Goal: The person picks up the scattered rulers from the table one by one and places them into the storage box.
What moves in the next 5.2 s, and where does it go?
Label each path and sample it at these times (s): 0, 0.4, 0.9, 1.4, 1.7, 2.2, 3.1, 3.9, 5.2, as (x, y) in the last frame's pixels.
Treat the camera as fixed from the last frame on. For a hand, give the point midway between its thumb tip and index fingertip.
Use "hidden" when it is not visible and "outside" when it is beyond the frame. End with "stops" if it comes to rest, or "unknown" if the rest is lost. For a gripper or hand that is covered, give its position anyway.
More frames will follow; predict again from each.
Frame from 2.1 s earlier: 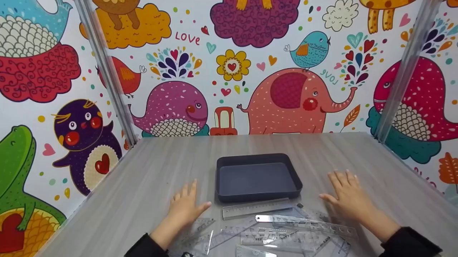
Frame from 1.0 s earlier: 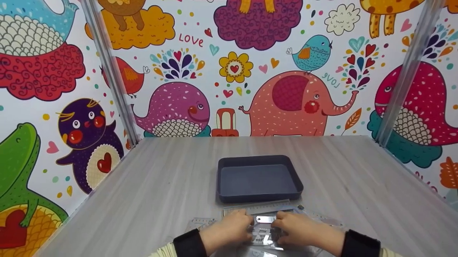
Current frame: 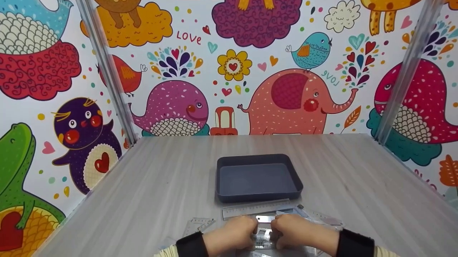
clear patterned ruler: (264, 235) (265, 233) (265, 233) (264, 230) (264, 226) (263, 203) (254, 166) (252, 190) (262, 191)
left hand: (251, 243) (252, 244) (252, 243) (252, 233) (251, 229) (252, 199) (241, 168) (239, 191) (259, 208)
right hand: (278, 245) (277, 240) (280, 239) (278, 230) (277, 226) (274, 208) (268, 166) (264, 190) (280, 189)

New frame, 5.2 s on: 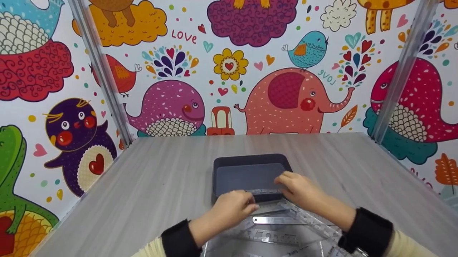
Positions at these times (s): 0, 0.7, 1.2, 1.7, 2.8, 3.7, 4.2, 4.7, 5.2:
small clear plastic ruler: (263, 256) (263, 256) (263, 256) (266, 254) (266, 254) (280, 209) (266, 178) (262, 185) (261, 189)
left hand: (255, 209) (250, 251) (251, 255) outside stops
right hand: (277, 190) (284, 246) (284, 256) outside (287, 256) (279, 213) (264, 178) (262, 184) (264, 189)

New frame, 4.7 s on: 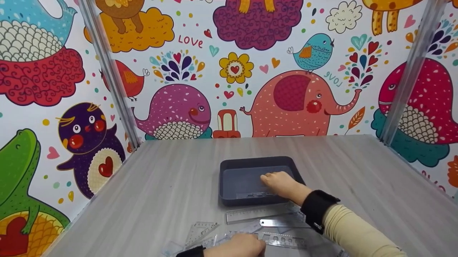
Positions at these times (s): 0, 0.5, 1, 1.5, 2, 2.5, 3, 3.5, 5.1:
clear stencil ruler: (272, 240) (272, 240) (272, 240) (272, 240) (272, 240) (266, 238) (265, 237) (264, 235) (265, 230)
left hand: outside outside outside (245, 235) (251, 236) (254, 240) (253, 241) (252, 232) (247, 230)
right hand: (268, 186) (271, 191) (273, 182) (283, 223) (279, 241) (279, 244) (280, 244) (280, 242) (283, 232)

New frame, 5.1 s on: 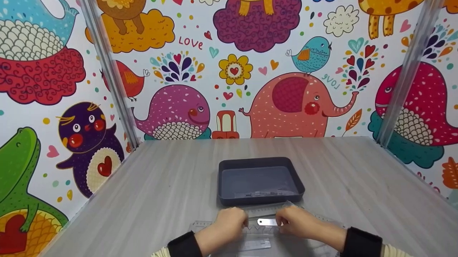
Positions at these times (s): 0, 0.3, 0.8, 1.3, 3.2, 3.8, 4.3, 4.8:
clear stencil ruler: (263, 228) (263, 225) (262, 210) (258, 188) (255, 192) stops
left hand: (245, 229) (247, 228) (245, 215) (241, 192) (238, 192) (232, 192) (232, 215) (236, 220)
right hand: (281, 230) (281, 228) (281, 212) (273, 184) (268, 187) (279, 188) (288, 210) (278, 208)

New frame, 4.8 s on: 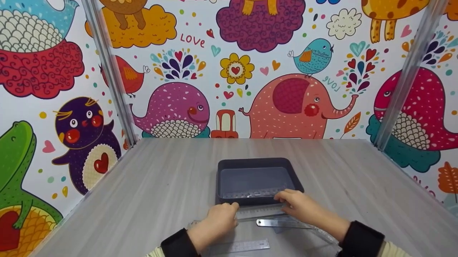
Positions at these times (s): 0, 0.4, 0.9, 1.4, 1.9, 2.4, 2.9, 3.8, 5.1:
thick clear straight ruler: (257, 212) (253, 213) (251, 214) (250, 214) (250, 213) (250, 211) (250, 209) (253, 204) (249, 174)
left hand: (236, 220) (238, 227) (236, 223) (233, 215) (235, 214) (234, 215) (233, 215) (236, 209) (233, 181)
right hand: (278, 209) (266, 219) (263, 219) (262, 215) (263, 215) (263, 214) (265, 211) (268, 207) (259, 177)

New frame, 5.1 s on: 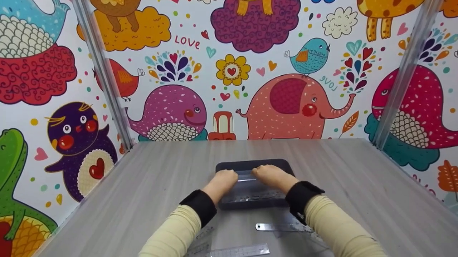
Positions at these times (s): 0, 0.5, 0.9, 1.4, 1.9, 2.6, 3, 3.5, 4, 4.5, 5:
thick clear straight ruler: (247, 176) (248, 185) (249, 188) (251, 191) (255, 190) stops
left hand: (232, 184) (235, 190) (234, 194) (234, 195) (236, 190) (231, 226) (239, 247) outside stops
right hand: (258, 180) (259, 187) (260, 191) (261, 193) (265, 179) (284, 219) (269, 240) (258, 256) outside outside outside

